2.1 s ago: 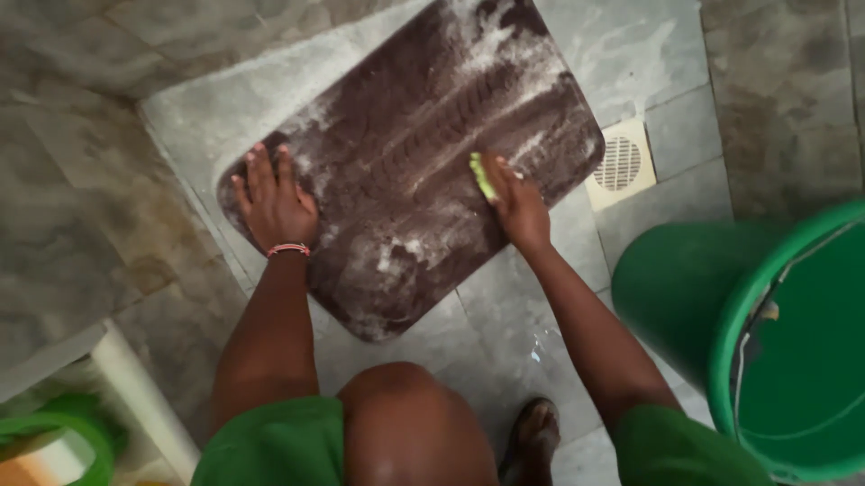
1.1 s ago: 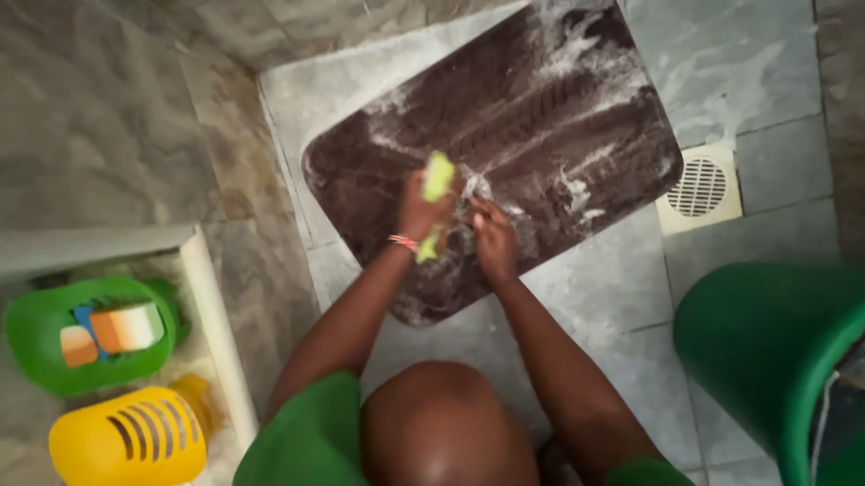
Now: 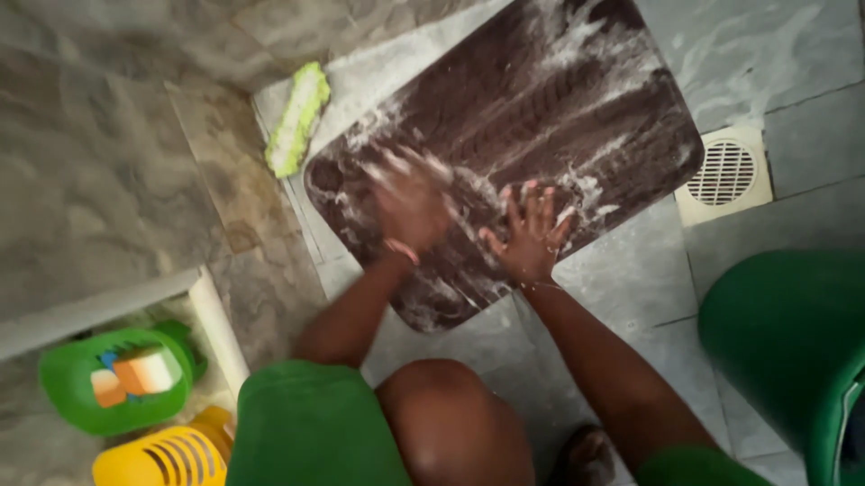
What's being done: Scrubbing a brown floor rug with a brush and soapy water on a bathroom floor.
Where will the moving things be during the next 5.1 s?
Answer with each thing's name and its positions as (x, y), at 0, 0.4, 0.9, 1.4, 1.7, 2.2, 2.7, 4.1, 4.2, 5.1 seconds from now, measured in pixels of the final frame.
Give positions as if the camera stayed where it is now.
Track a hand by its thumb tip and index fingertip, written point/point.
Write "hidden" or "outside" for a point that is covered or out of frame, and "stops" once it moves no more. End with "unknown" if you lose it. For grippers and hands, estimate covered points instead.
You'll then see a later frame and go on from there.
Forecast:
left hand: (446, 201)/(434, 161) (444, 189)/(418, 158) (422, 198)/(417, 161) (428, 194)/(408, 155) (429, 194)/(411, 155) (429, 195)/(412, 154) (429, 194)/(412, 156) (427, 198)/(413, 158) stops
right hand: (483, 231)/(509, 189) (497, 221)/(520, 166) (492, 123)/(514, 70) (541, 105)/(571, 69) (451, 172)/(450, 128) (532, 57)/(571, 1) (627, 113)/(680, 101) (585, 138)/(624, 96) (590, 124)/(632, 98) (720, 229)/(688, 217)

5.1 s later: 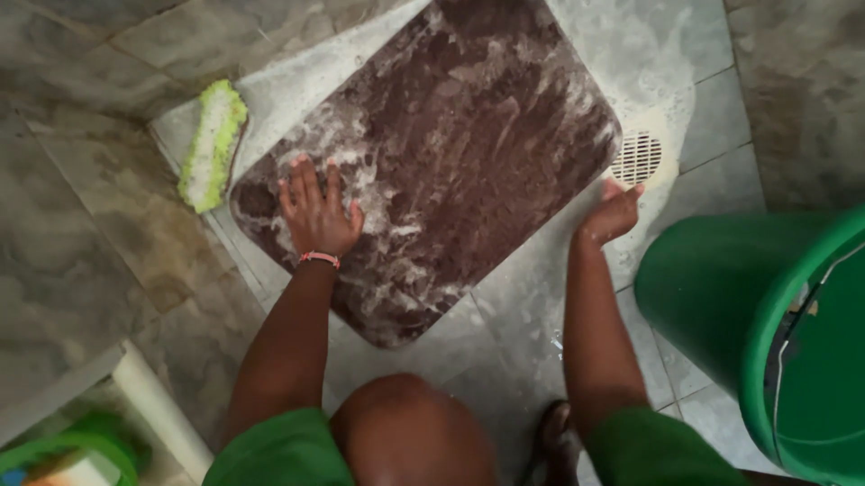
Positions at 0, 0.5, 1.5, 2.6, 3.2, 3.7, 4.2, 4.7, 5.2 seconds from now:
left hand: (353, 200)/(328, 159) (463, 198)/(454, 160) (354, 211)/(303, 191) (361, 144)/(314, 120) (411, 82)/(373, 37) (457, 53)/(418, 4) (526, 41)/outside (498, 203)/(519, 176) (512, 229)/(531, 204)
right hand: (638, 190)/(610, 182) (494, 164)/(507, 131) (466, 180)/(482, 139) (500, 160)/(534, 133) (509, 155)/(539, 124) (524, 155)/(548, 125) (538, 157)/(565, 135) (541, 173)/(584, 143) (551, 177)/(576, 147)

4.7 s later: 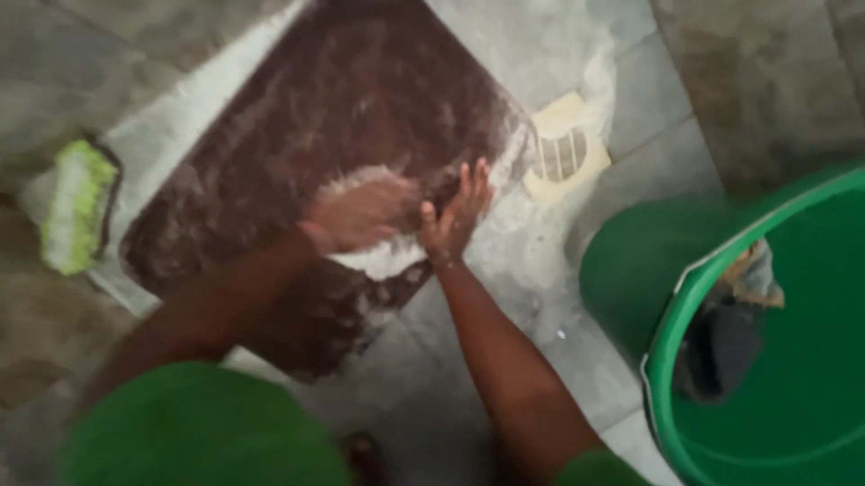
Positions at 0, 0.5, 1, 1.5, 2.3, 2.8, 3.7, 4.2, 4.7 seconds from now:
left hand: (393, 237)/(412, 206) (421, 258)/(436, 230) (208, 251)/(154, 230) (209, 256)/(159, 233) (218, 275)/(190, 246) (224, 279)/(184, 250) stops
right hand: (425, 203)/(471, 166) (434, 207)/(462, 170) (291, 294)/(284, 267) (366, 279)/(367, 229) (356, 303)/(354, 256) (302, 284)/(307, 229) (357, 111)/(399, 67) (282, 259)/(249, 209) (248, 194)/(234, 135)

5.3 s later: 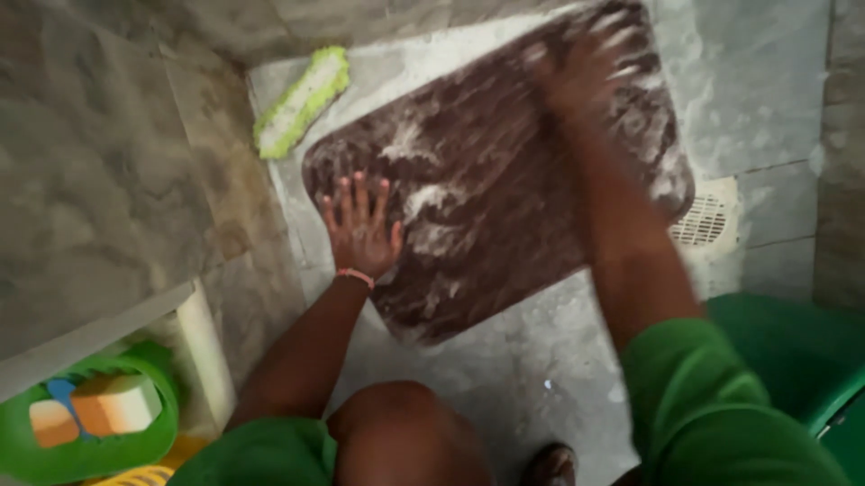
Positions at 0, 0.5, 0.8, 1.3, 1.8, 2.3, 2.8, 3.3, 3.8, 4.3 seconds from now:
left hand: (397, 227)/(384, 183) (395, 223)/(382, 181) (391, 217)/(381, 177) (470, 269)/(481, 245) (458, 261)/(462, 217) (376, 179)/(339, 137) (457, 164)/(460, 123) (456, 311)/(470, 275) (514, 228)/(528, 191) (527, 143)/(509, 90)
right hand: (535, 54)/(594, 23) (448, 195)/(443, 155) (525, 155)/(563, 118) (502, 249)/(519, 213) (498, 255)/(514, 217) (479, 281)/(511, 219) (506, 258)/(528, 216) (538, 264)/(583, 222) (555, 248)/(602, 223) (548, 254)/(605, 221)

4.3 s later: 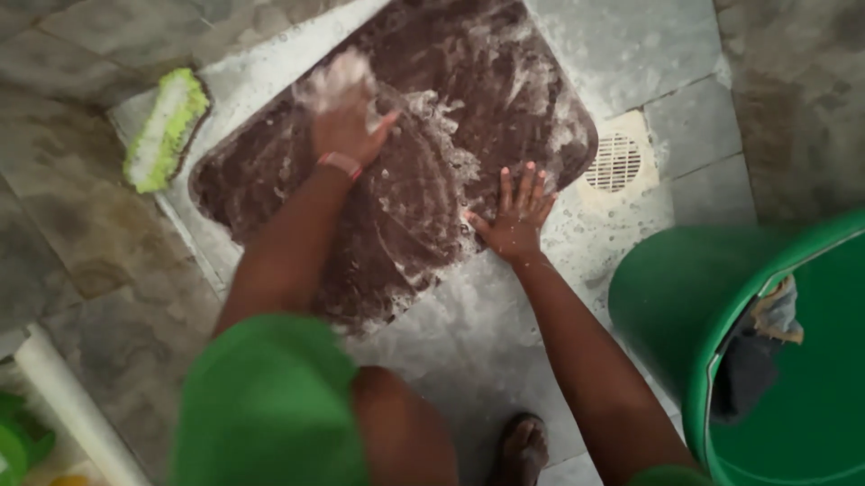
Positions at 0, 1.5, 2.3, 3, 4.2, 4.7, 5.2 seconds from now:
left hand: (396, 113)/(363, 68) (543, 132)/(553, 98) (591, 177)/(624, 153) (453, 213)/(474, 184) (269, 245)/(217, 179) (271, 253)/(218, 185) (274, 249)/(224, 186)
right hand: (465, 215)/(508, 168) (471, 229)/(522, 171) (532, 220)/(530, 203) (508, 196)/(508, 164) (295, 346)/(287, 297) (512, 159)/(564, 117) (336, 273)/(343, 216)

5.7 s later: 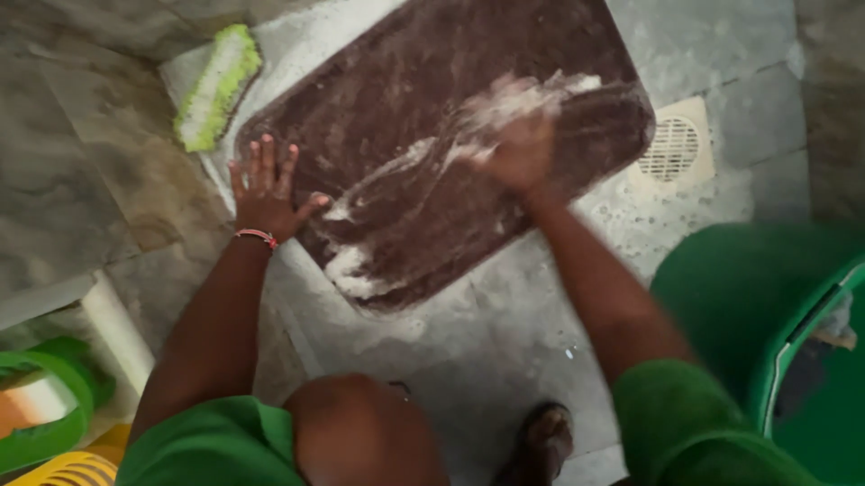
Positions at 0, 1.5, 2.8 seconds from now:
left hand: (326, 201)/(290, 145) (280, 183)/(269, 150) (274, 189)/(266, 165)
right hand: (457, 156)/(482, 116) (382, 71)/(412, 12) unknown

